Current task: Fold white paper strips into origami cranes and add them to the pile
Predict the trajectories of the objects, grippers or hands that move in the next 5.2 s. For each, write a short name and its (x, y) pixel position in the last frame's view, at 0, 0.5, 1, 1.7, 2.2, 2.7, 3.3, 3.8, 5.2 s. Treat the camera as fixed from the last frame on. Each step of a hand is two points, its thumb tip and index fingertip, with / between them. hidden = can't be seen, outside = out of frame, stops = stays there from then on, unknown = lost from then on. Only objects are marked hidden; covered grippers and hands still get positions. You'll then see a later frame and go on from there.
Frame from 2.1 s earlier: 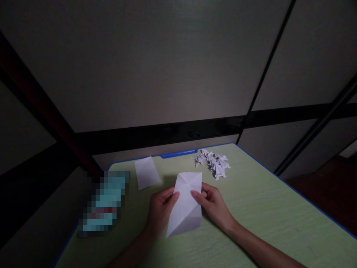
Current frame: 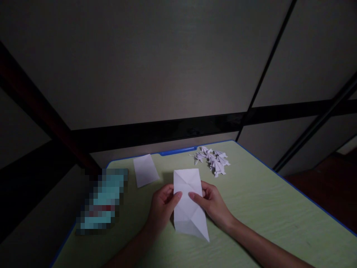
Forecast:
creased white paper sheet: (189, 203) (189, 210) (191, 209) (191, 220) (191, 224) (195, 222) (188, 210) (186, 211) (193, 222)
left hand: (183, 193)/(183, 192) (182, 194)/(183, 189) (184, 195)/(185, 189) (187, 199)/(183, 200) (187, 199)/(183, 204) (189, 203)/(191, 202) (183, 193)/(184, 192) (182, 193)/(184, 188) (183, 203)/(192, 192)
right hand: (190, 194)/(188, 192) (190, 192)/(188, 194) (191, 192)/(187, 195) (190, 193)/(190, 202) (185, 197)/(191, 206) (187, 194)/(198, 201) (191, 192)/(192, 189) (187, 203)/(187, 195) (193, 189)/(195, 199)

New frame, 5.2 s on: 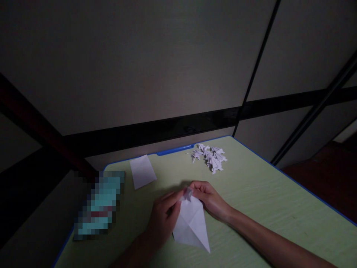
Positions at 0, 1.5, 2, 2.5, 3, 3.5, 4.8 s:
creased white paper sheet: (191, 221) (188, 225) (192, 229) (192, 227) (189, 225) (189, 224) (189, 212)
left hand: (180, 202)/(189, 190) (184, 198)/(179, 210) (187, 202)/(183, 212) (189, 203)/(185, 211) (186, 201)/(185, 211) (187, 200)/(186, 210) (180, 192)/(180, 201)
right hand: (189, 188)/(192, 198) (187, 198)/(192, 203) (186, 193)/(192, 204) stops

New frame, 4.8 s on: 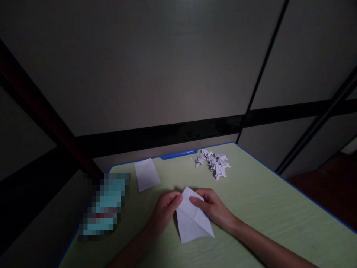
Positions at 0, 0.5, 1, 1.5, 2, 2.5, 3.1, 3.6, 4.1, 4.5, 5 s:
creased white paper sheet: (193, 217) (196, 218) (194, 228) (194, 220) (195, 220) (188, 209) (193, 192) (190, 191) (189, 194) (187, 192) (186, 197)
left hand: (185, 196)/(184, 205) (188, 199)/(186, 211) (185, 199)/(181, 213) (186, 199)/(184, 210) (188, 201)/(185, 210) (184, 196)/(178, 201) (192, 203)/(192, 203) (194, 204)/(193, 206) (187, 196)/(185, 201) (186, 195)/(186, 199) (182, 195)/(181, 197)
right hand: (190, 198)/(194, 206) (193, 192)/(196, 205) (189, 202)/(195, 216) (190, 196)/(194, 211) (192, 194)/(198, 208) (188, 205)/(190, 198) (199, 186)/(205, 175) (198, 190)/(202, 176) (195, 189)/(197, 184) (188, 197)/(190, 199) (187, 201)/(191, 207)

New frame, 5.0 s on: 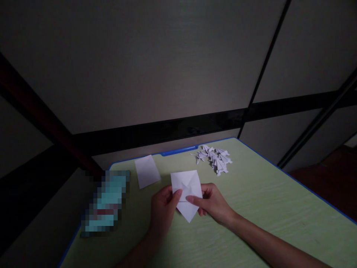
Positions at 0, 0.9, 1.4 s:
creased white paper sheet: (187, 194) (191, 190) (194, 193)
left hand: (183, 192)/(182, 194) (189, 194)/(187, 194) (190, 197)/(192, 196)
right hand: (188, 199)/(192, 204) (190, 196)/(188, 191) (193, 186)/(192, 197)

